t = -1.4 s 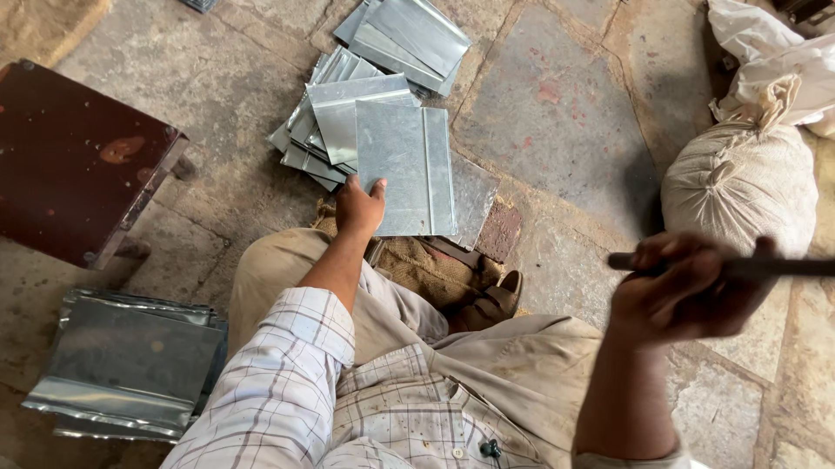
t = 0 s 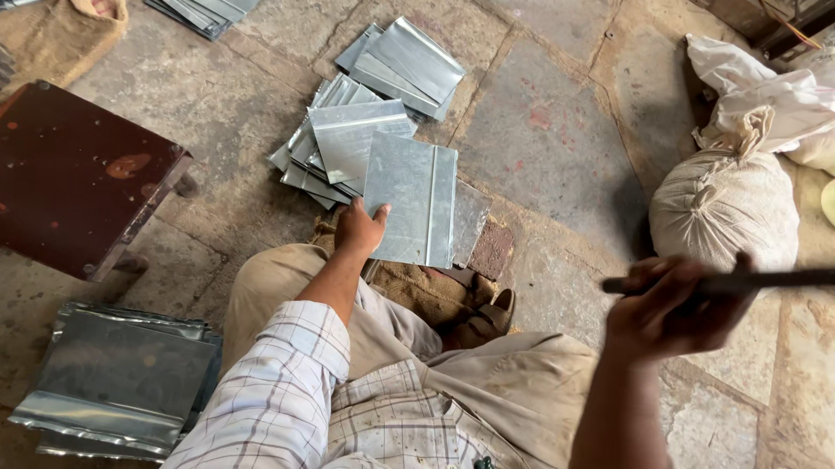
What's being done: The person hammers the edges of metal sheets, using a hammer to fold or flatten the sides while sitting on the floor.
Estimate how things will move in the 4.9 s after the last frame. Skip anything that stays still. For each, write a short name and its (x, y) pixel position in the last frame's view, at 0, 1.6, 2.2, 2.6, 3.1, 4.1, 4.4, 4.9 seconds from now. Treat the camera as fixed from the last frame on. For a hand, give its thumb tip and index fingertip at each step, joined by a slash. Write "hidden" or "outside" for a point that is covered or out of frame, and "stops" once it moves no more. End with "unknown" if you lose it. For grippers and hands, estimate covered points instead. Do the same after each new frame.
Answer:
metal hammer: (796, 279) (511, 263) (692, 325) (520, 227) (483, 261) (675, 207) (549, 252) (773, 272)
galvanized metal sheet with folded edge: (410, 199) (415, 209) (416, 219) (416, 221) (416, 220) (416, 225) stops
left hand: (388, 206)/(361, 202) (390, 215)/(362, 206) stops
right hand: (675, 281)/(683, 265) (517, 290)/(517, 282) (593, 306)/(599, 294) (524, 269)/(528, 273) (495, 289)/(497, 282) (641, 277)/(628, 291) (507, 293)/(510, 279) (671, 284)/(695, 268)

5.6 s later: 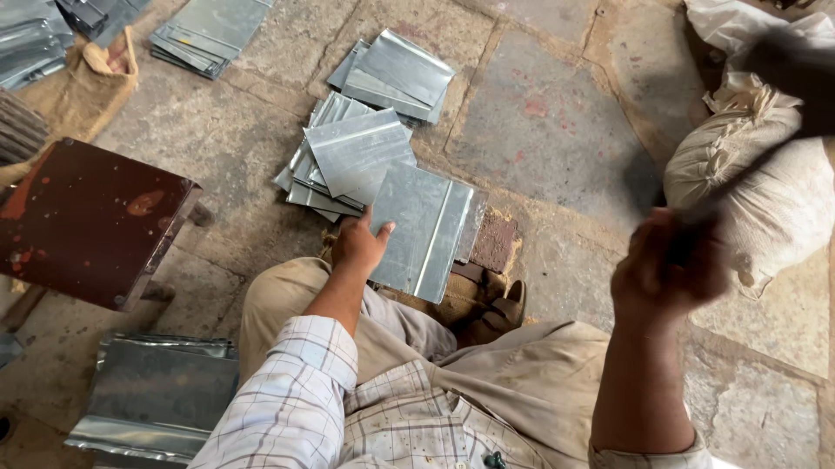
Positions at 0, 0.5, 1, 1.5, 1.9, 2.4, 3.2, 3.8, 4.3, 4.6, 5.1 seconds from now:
metal hammer: (757, 159) (536, 196) (505, 234) (739, 246) (541, 185) (511, 222) (497, 219) (540, 211) (691, 134) (496, 217) (507, 193)
right hand: (686, 227)/(677, 217) (536, 242)/(542, 233) (520, 255)/(519, 270) (618, 244)/(643, 235) (539, 234)/(557, 214) (515, 250)/(517, 245) (508, 257)/(514, 237) (525, 245)/(532, 226) (633, 199)/(644, 180) (504, 249)/(505, 234) (509, 234)/(514, 217)

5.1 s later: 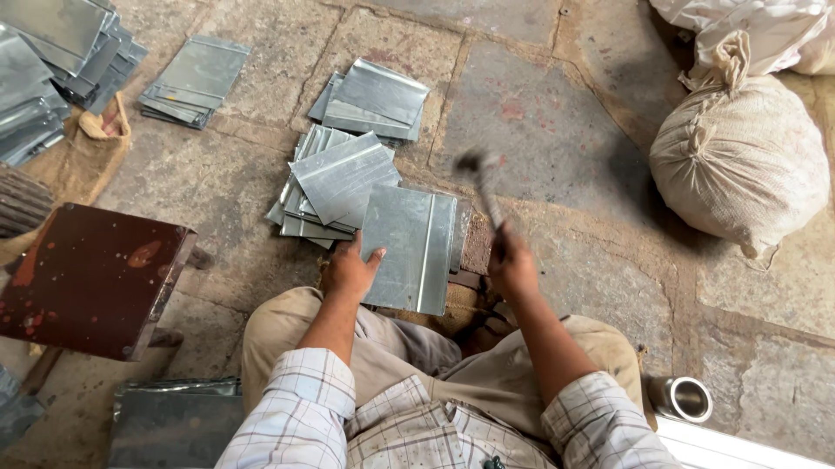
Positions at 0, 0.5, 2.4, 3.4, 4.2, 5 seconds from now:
metal hammer: (488, 199) (549, 179) (479, 219) (500, 196) (525, 165) (543, 150)
right hand: (496, 239)/(498, 222) (542, 229)/(543, 226) (482, 261)/(481, 253) (512, 242)/(531, 219) (533, 230)/(543, 221) (541, 222)/(566, 201)

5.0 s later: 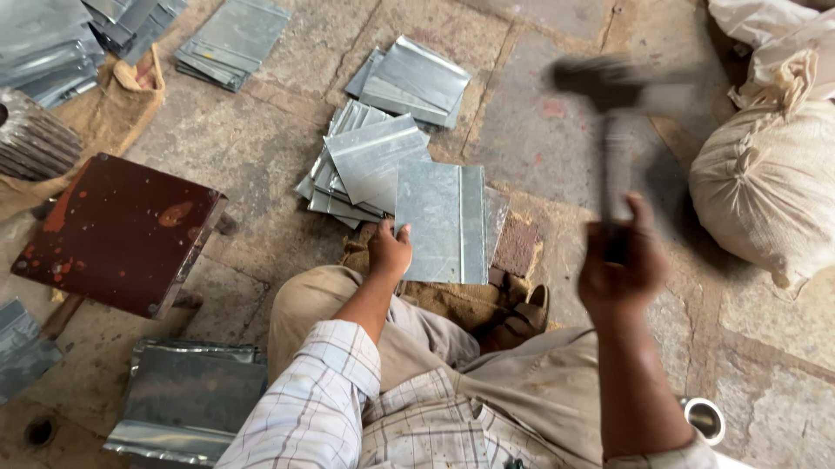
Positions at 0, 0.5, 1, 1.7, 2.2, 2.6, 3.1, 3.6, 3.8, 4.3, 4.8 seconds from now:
metal hammer: (609, 150) (501, 235) (628, 252) (633, 251) (695, 186) (489, 256) (588, 258) (616, 178) (658, 279) (581, 204) (498, 258)
galvanized metal sheet with folded edge: (441, 223) (439, 218) (436, 219) (435, 212) (433, 210) (426, 204) (427, 201) (425, 202) (426, 201) (423, 200) (418, 197)
left hand: (408, 226)/(396, 226) (403, 223)/(392, 223) (403, 224)/(392, 225) (401, 220)/(392, 223) (398, 217)/(391, 221) (393, 215)/(389, 219) (391, 214)/(389, 218) (388, 214)/(385, 219) (389, 214)/(387, 218) (386, 213)/(385, 218) (393, 209)/(380, 216)
right hand: (595, 224)/(626, 206) (518, 280)/(532, 254) (565, 280)/(555, 281) (566, 282)/(560, 279) (624, 250)/(630, 240) (506, 299)/(511, 277) (541, 292)/(551, 281) (590, 259)/(601, 249) (573, 285)/(583, 271) (573, 271)/(589, 256) (523, 304)/(530, 278)

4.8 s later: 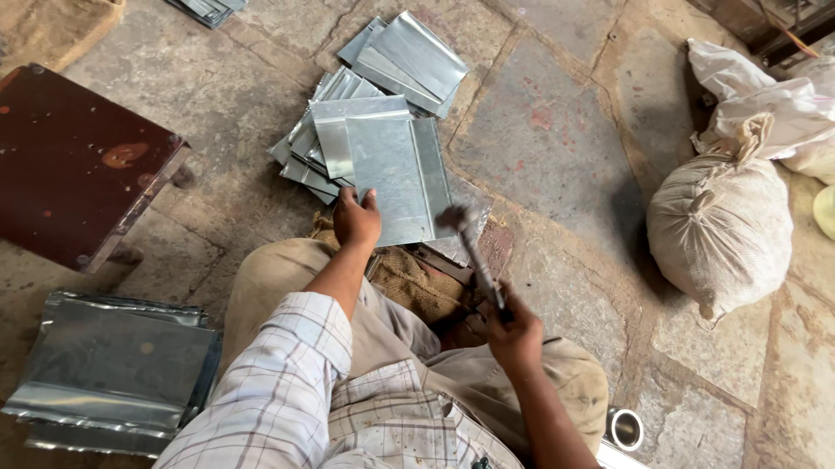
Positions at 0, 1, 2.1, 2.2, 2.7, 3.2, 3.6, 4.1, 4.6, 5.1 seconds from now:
metal hammer: (474, 257) (689, 276) (472, 254) (479, 260) (507, 282) (791, 274) (496, 226) (622, 255) (595, 181) (493, 222)
galvanized metal sheet with folded edge: (399, 181) (404, 184) (406, 187) (406, 190) (406, 206) (404, 229) (410, 232) stops
left hand: (372, 189)/(357, 194) (375, 191)/(357, 191) (375, 194)/(358, 193) (377, 196)/(361, 196) (378, 213)/(365, 208) (369, 230)/(356, 213) (376, 233)/(361, 220) stops
right hand: (492, 306)/(502, 281) (585, 295)/(603, 283) (480, 306)/(495, 282) (483, 308)/(491, 286) (495, 302)/(494, 304) (692, 311)/(729, 303) (498, 262)/(501, 254) (548, 251)/(555, 254) (563, 242)/(565, 244) (498, 271)/(506, 262)

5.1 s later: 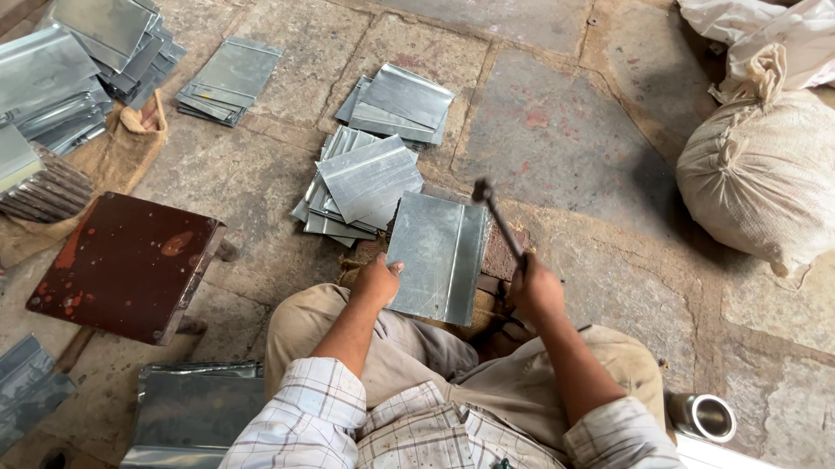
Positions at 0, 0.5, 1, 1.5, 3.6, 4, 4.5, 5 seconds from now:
metal hammer: (501, 225) (501, 226) (528, 272) (532, 273) (616, 193) (510, 267) (761, 291) (574, 192)
galvanized metal sheet with folded edge: (434, 258) (434, 256) (440, 219) (437, 228) (422, 208) (427, 212) (431, 220) (435, 227)
left hand: (398, 262)/(383, 256) (400, 265)/(387, 260) (405, 234)/(405, 234) (360, 205)/(348, 185) (412, 237)/(385, 237) (415, 239)/(388, 238) (416, 243)/(391, 240) (415, 248)/(390, 242)
right hand: (518, 270)/(525, 260) (515, 270)/(520, 256) (523, 306)/(524, 308) (523, 302)/(523, 305) (607, 232)/(592, 234) (513, 281)/(506, 290) (684, 275)/(657, 251) (566, 238)/(550, 253)

